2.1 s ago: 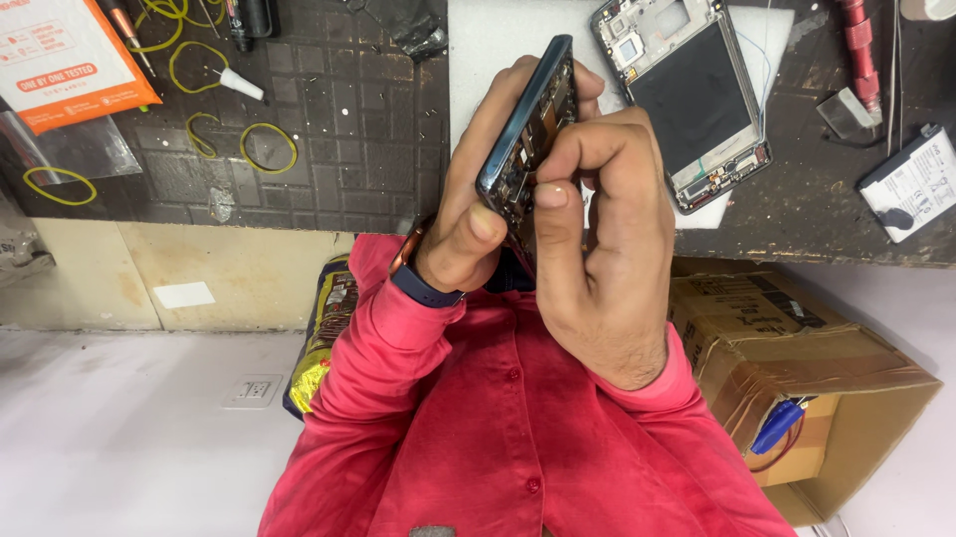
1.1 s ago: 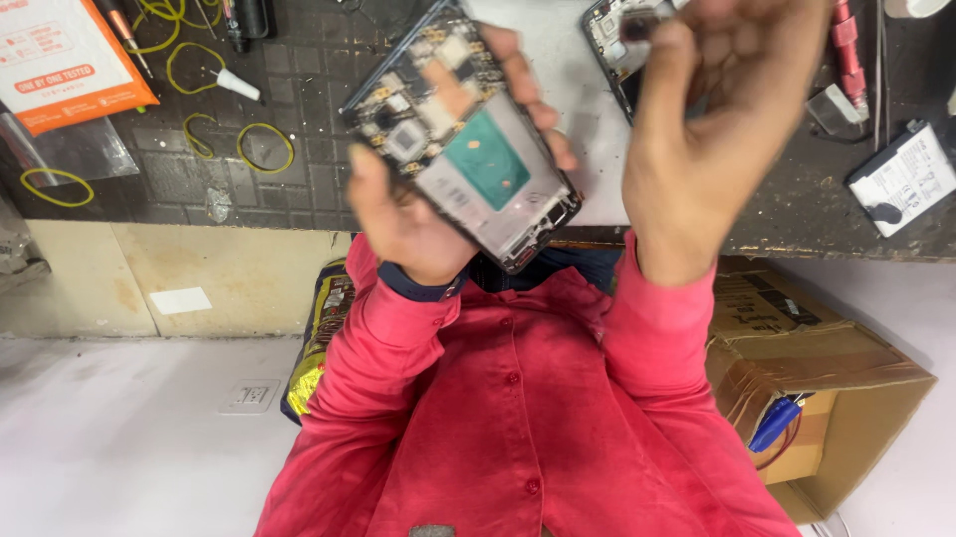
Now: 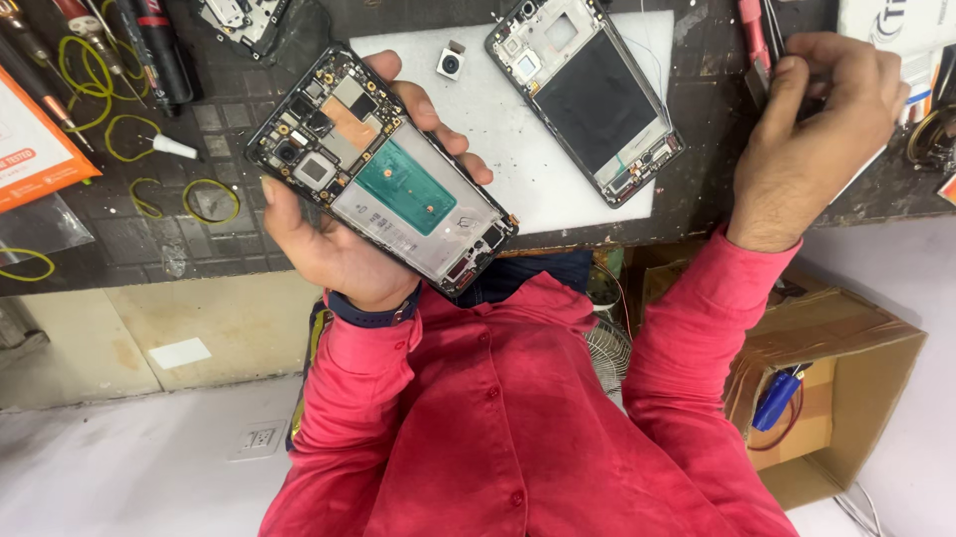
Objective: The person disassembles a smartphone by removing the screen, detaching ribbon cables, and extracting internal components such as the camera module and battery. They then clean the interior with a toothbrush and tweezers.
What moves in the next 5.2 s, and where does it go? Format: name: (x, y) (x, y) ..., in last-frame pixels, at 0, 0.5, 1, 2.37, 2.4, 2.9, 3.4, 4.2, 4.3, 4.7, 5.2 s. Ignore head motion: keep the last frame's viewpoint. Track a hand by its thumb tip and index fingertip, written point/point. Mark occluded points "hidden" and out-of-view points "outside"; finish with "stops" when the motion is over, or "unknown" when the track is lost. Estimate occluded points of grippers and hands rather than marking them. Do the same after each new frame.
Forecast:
blue phone chassis with green patch: (384, 172) (391, 172) (411, 175) (491, 317) (492, 317) (494, 311) (497, 299) (502, 301) (505, 303) (505, 296) (505, 284)
metal tweezers: (774, 30) (797, 12) (865, 97) (720, 360) (720, 360) (716, 369) (700, 357) (676, 329) (675, 308) (663, 263) (644, 279)
left hand: (254, 182)/(387, 89) (269, 180)/(405, 85) (295, 149)/(405, 41) (383, 269)/(528, 179) (385, 269)/(528, 180) (393, 251)/(524, 176) (394, 238)/(515, 158) (392, 215)/(516, 153) (394, 211)/(520, 146) (382, 216)/(525, 150) (392, 199)/(537, 136)
right hand: (791, 83)/(792, 65) (812, 86)/(818, 58) (913, 137)/(861, 131) (654, 339)/(737, 326) (650, 337)/(732, 323) (637, 333)/(712, 319) (625, 296)/(708, 293) (627, 334)/(701, 311) (623, 329)/(701, 295) (638, 301)/(684, 252) (611, 287)/(668, 265)

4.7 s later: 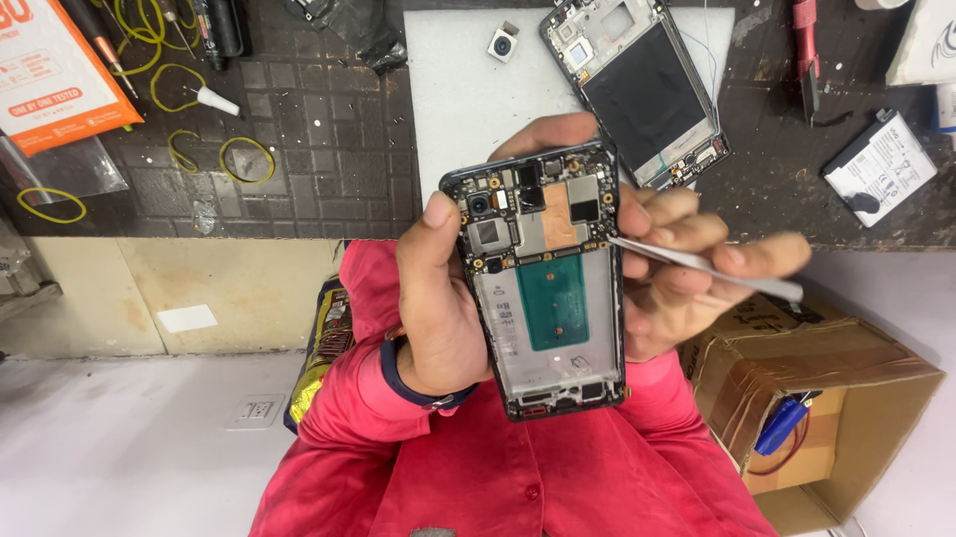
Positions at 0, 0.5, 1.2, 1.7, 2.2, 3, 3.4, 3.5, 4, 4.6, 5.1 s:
blue phone chassis with green patch: (544, 283) (543, 271) (535, 251) (520, 241) (516, 234) (529, 237) (526, 245) (527, 245) (527, 237) (534, 244) (541, 247)
metal tweezers: (705, 267) (690, 280) (677, 203) (673, 190) (638, 238) (567, 334) (563, 344) (562, 344) (544, 316) (549, 338) (565, 333)
phone motherboard: (536, 213) (536, 213) (536, 213) (536, 213) (536, 213) (517, 196) (521, 201) (521, 201) (522, 194) (534, 203) (548, 205)
left hand: (432, 186)/(577, 136) (443, 170)/(589, 124) (426, 160)/(583, 128) (397, 175)/(559, 128) (409, 205)/(551, 123) (397, 196)/(561, 128) (409, 194)/(566, 134) (412, 192)/(563, 135) (415, 188)/(560, 134) (421, 185)/(579, 138) (430, 186)/(585, 148)
right hand: (670, 305)/(721, 260) (646, 286)/(709, 270) (674, 219)/(677, 203) (682, 197)/(678, 189) (628, 231)/(656, 205) (564, 216)/(559, 207) (560, 223)/(558, 215) (558, 221)/(555, 212) (552, 205)/(553, 188) (566, 223)/(559, 217) (571, 229)/(576, 211)

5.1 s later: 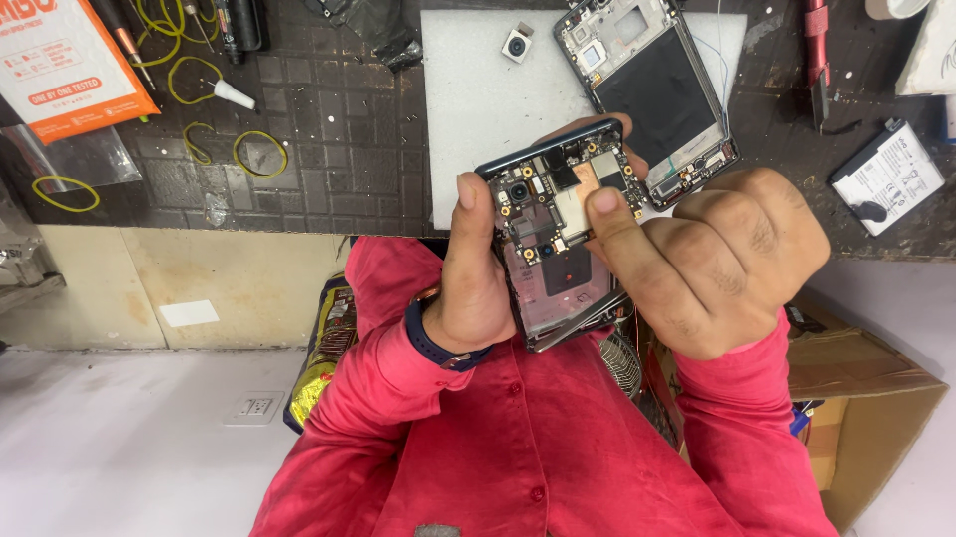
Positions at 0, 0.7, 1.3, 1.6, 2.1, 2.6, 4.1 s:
blue phone chassis with green patch: (556, 239) (559, 238) (533, 210) (500, 199) (424, 202) (426, 204) (462, 202)
metal tweezers: (580, 321) (580, 325) (589, 385) (607, 383) (607, 166) hidden (536, 48)
phone motherboard: (568, 191) (568, 192) (560, 273) (588, 273) (607, 52) hidden hidden
left hand: (451, 175)/(599, 144) (456, 172)/(604, 138) (422, 133)/(567, 114) (363, 124)/(521, 82) (267, 159)/(411, 82) (268, 165)/(413, 90) (322, 145)/(470, 91)
right hand: (586, 221)/(594, 200) (584, 227)/(594, 208) (576, 246)/(591, 269) (602, 270)/(626, 282) (644, 75)/(655, 90) unknown

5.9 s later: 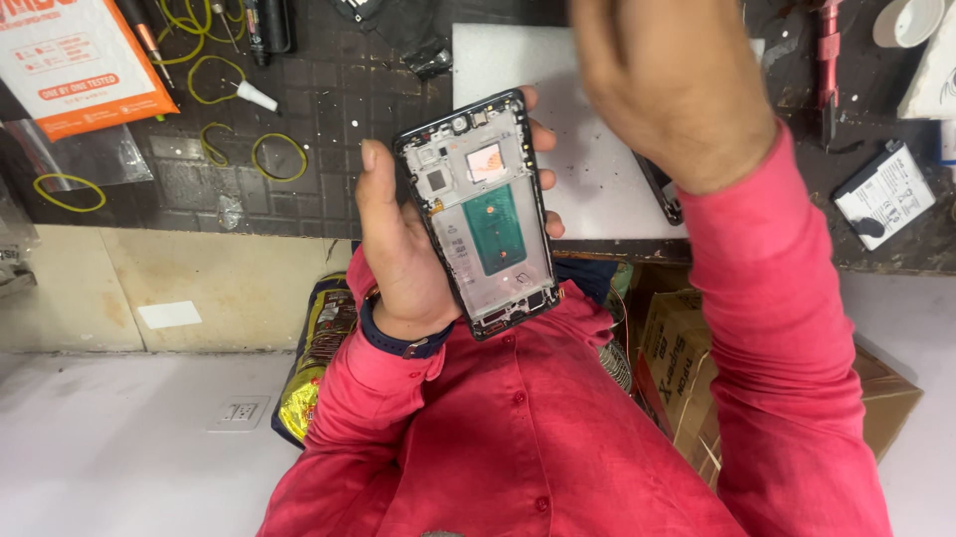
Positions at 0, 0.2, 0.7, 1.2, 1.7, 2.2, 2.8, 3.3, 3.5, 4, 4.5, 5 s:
blue phone chassis with green patch: (484, 213) (502, 223) (546, 243) (571, 214) (560, 136) (575, 143) (576, 144) (576, 143) (579, 142) (577, 143) (579, 145) (584, 151)
metal tweezers: hidden hidden (821, 185) (813, 210) (771, 157) (758, 129) (754, 113) (747, 123) (734, 124) (714, 123) (722, 122) (751, 133)
left hand: (357, 140)/(515, 107) (395, 138)/(543, 120) (458, 143)/(595, 146) (492, 94)/(630, 110) (477, 17)/(610, 38) (503, 23)/(626, 26) (507, 26)/(631, 24) (510, 23)/(624, 32) (514, 22)/(630, 60) (509, 16)/(627, 69) (510, 25)/(619, 62) (519, 35)/(617, 52)
right hand: (603, 6)/(591, 1) (751, 31)/(738, 4) (808, 166)/(832, 160) (761, 211)/(799, 201) (726, 150)/(754, 145) (701, 102)/(756, 102) (691, 82)/(745, 98) (684, 83)/(742, 99) (679, 80)/(743, 93) (672, 89)/(721, 112) (673, 97)/(729, 113) (666, 73)/(721, 92)

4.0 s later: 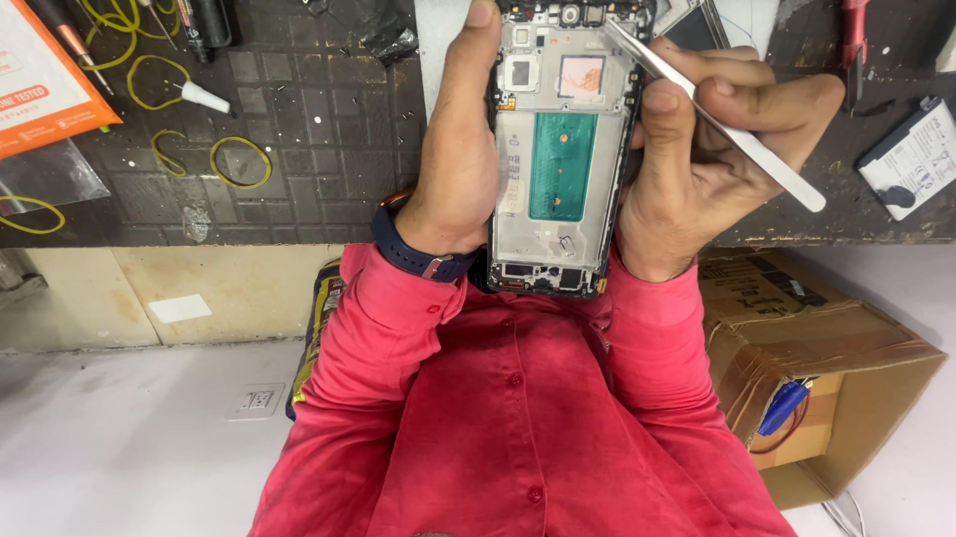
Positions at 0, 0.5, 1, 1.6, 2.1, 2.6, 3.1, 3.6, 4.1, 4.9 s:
metal tweezers: (717, 116) (726, 114) (757, 128) (705, 140) (928, 249) (915, 98) (881, 93) stops
red precision screwdriver: (853, 33) (853, 33) (853, 33) (853, 33) (853, 33) (853, 33) (853, 33) (894, 39) (817, 76) (867, 16)
small flat metal pry blade: (854, 84) (854, 84) (854, 84) (854, 84) (854, 84) (854, 84) (862, 86) outside hidden hidden
left hand: (476, 4)/(615, 59) (480, 14)/(605, 51) (491, 24)/(605, 35) (482, 26)/(589, 49) (472, 18)/(594, 8) (478, 2)/outside outside (472, 5)/(608, 1) (476, 4)/outside (480, 2)/(611, 3)
right hand: (668, 79)/(725, 102) (669, 89)/(734, 103) (659, 62)/(724, 82) (633, 95)/(708, 110) (814, 204)/(863, 187) (883, 177)/(946, 128) (855, 109)/(870, 90) outside (953, 82)/(953, 83) (854, 76)/(882, 67)

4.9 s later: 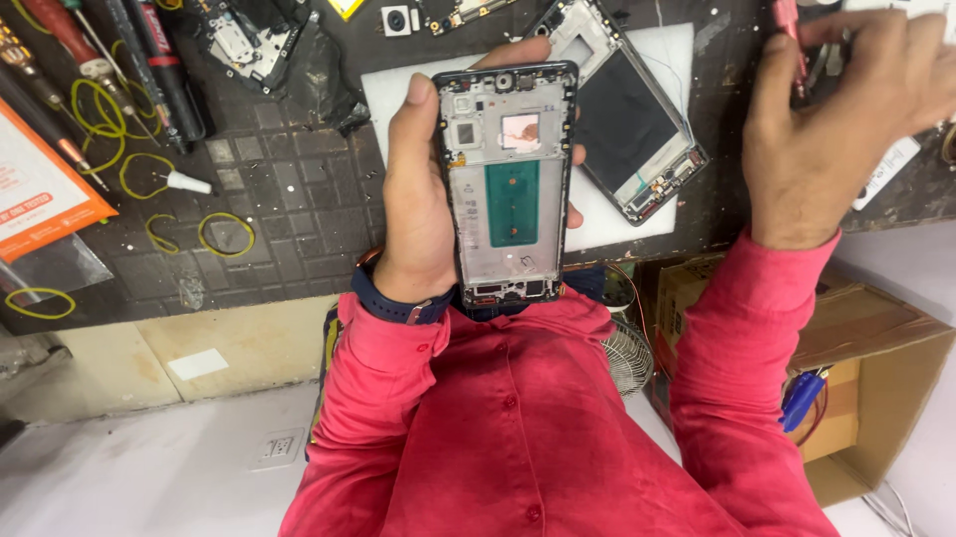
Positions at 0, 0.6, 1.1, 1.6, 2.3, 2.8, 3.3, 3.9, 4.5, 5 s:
blue phone chassis with green patch: (508, 186) (499, 182) (504, 192) (512, 216) (522, 165) (379, 281) (354, 271) (398, 320) (403, 366) (430, 318)
red precision screwdriver: (787, 30) (766, 55) stops
small flat metal pry blade: hidden hidden hidden hidden hidden hidden (603, 291) (642, 345) (633, 323) (606, 306)
left hand: (413, 77)/(536, 56) (400, 72)/(527, 44) (389, 75)/(541, 66) (366, 94)/(494, 99) (310, 265)/(421, 115) (469, 377)/(423, 161) (314, 362)/(437, 177) (302, 454)/(511, 217) outside/(572, 234) outside/(598, 181)
right hand: (789, 82)/(811, 73) (814, 107)/(815, 66) (687, 183)/(680, 132) (549, 183)/(583, 176) (662, 172)/(629, 135) (501, 302)/(477, 246) (597, 302)/(577, 245) (644, 342)/(680, 329) (657, 291)/(682, 293) (625, 272)/(647, 276)

